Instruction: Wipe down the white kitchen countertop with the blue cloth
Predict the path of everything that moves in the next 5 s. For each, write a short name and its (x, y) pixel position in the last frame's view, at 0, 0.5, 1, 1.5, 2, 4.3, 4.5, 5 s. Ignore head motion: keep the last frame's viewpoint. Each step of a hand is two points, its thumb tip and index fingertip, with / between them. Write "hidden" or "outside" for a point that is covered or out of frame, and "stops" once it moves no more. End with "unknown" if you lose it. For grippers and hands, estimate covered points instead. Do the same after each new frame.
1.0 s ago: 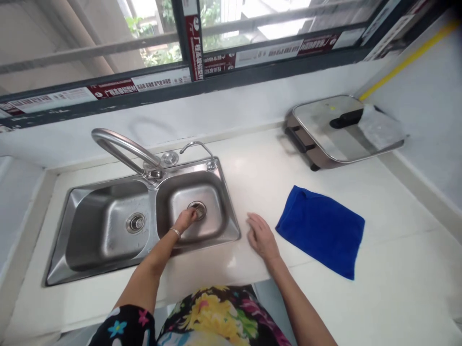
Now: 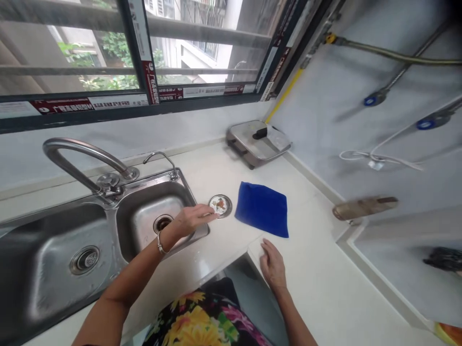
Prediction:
metal sink strainer basket: (220, 206) (226, 216) (202, 220) (179, 215) (165, 224) hidden (161, 226) (163, 223)
left hand: (207, 217)/(220, 217) (213, 230)/(223, 229) (194, 233)/(203, 232) (175, 230)/(182, 227) (158, 218)/(161, 219) unknown

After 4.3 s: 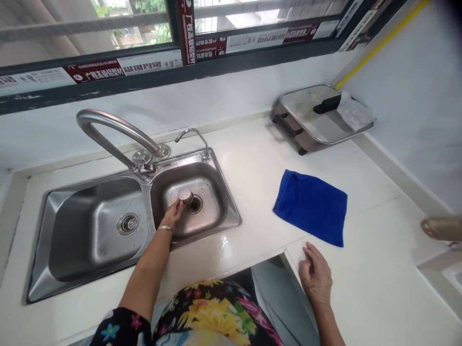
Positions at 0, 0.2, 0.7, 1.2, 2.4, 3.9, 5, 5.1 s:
metal sink strainer basket: hidden (189, 205) (191, 203) (201, 196) (181, 142) stops
curved steel faucet: (112, 122) (112, 122) (112, 122) (112, 122) (109, 125) (110, 116) (118, 112) (117, 114)

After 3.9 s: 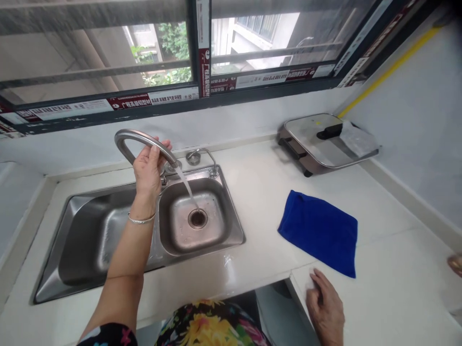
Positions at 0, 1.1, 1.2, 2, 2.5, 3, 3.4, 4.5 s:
curved steel faucet: (143, 138) (148, 133) (147, 135) (121, 163) (123, 161) (134, 151) (140, 143) (145, 133)
left hand: (159, 143)/(160, 138) (168, 139)/(168, 135) (167, 142)/(168, 137) (122, 171)/(135, 171) (126, 169)/(137, 165) (143, 156)/(149, 152) (154, 148)/(158, 142) (167, 183)/(164, 178)

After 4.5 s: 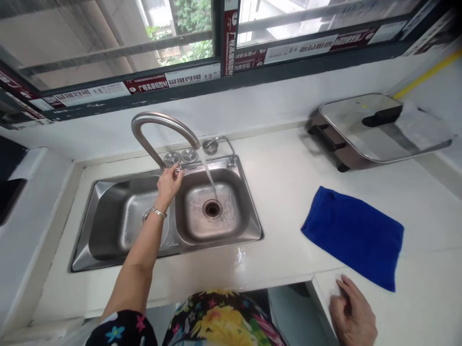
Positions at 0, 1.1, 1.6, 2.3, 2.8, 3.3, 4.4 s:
metal sink strainer basket: (210, 146) (210, 146) (211, 145) (215, 201) (216, 206) hidden hidden
blue cloth: (354, 235) (354, 235) (354, 235) (354, 235) (354, 235) (354, 235) (381, 270)
left hand: (181, 172)/(179, 167) (182, 177)/(180, 182) (215, 153)/(205, 138) (214, 208)/(213, 190) (215, 215)/(214, 202) (236, 205)/(237, 196) (384, 317)/(409, 309)

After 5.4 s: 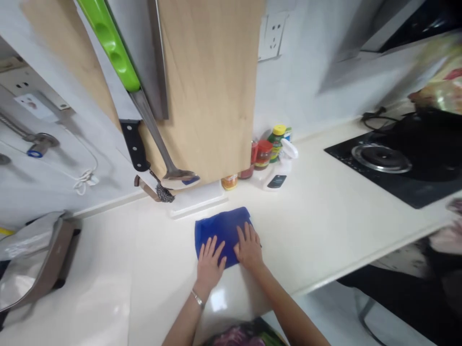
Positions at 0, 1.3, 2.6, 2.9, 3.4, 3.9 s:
blue cloth: (224, 238) (282, 257) (277, 275) (274, 234) (232, 229) (166, 267)
left hand: (222, 259)/(225, 243) (131, 273)/(133, 261) (122, 281)/(127, 274) (123, 279)/(128, 275) (124, 281)/(128, 277) (123, 284)/(129, 278)
right hand: (239, 244)/(239, 227) (282, 253)/(291, 241) (283, 266)/(284, 248) (272, 226)/(282, 217) (227, 223)/(232, 212) (155, 268)/(155, 250)

